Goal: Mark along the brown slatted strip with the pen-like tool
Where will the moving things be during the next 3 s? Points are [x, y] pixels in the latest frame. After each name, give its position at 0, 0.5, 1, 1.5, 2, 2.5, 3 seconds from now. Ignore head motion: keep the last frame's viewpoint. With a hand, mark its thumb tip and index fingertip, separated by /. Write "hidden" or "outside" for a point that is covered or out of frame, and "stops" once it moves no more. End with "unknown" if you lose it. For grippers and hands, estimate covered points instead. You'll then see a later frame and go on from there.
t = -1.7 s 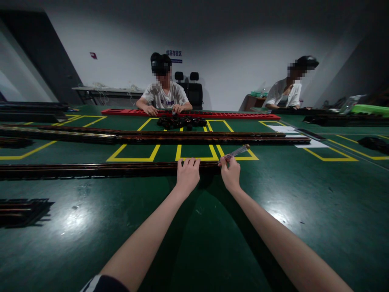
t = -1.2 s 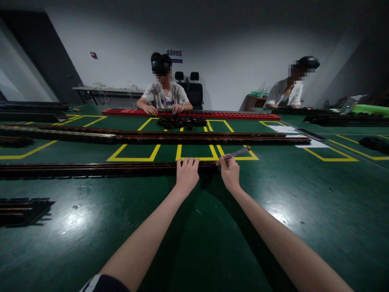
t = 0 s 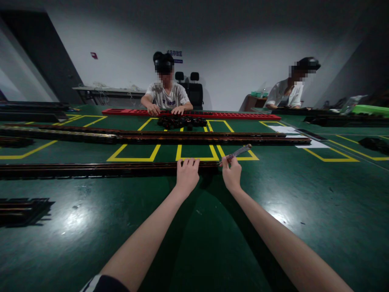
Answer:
long dark brown slatted strip: [100, 170] [99, 170] [80, 171] [68, 172] [75, 171] [104, 173] [120, 172]
translucent pen-like tool: [237, 152] [240, 153] [244, 159] [230, 170] [227, 169] [208, 180] [206, 176]
left hand: [195, 167]/[199, 160] [195, 167]/[199, 161] [195, 167]/[197, 161] [165, 159]/[165, 159] [164, 160]/[161, 164] [189, 165]/[186, 167] [190, 165]/[189, 164]
right hand: [223, 156]/[222, 162] [225, 156]/[223, 162] [230, 156]/[227, 159] [220, 160]/[219, 160] [219, 159]/[217, 162] [201, 173]/[199, 173] [210, 172]/[206, 170]

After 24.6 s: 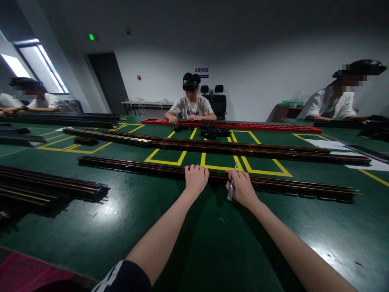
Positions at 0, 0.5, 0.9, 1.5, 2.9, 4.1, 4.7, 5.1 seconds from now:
long dark brown slatted strip: [205, 176] [213, 176] [229, 177] [234, 177] [244, 181] [251, 183] stops
right hand: [229, 182]/[227, 181] [226, 179]/[229, 179] [235, 182]/[230, 180] [237, 182]/[232, 179] [230, 180]/[230, 180] [233, 183]/[228, 183] [233, 183]/[227, 183] [226, 180]/[227, 181]

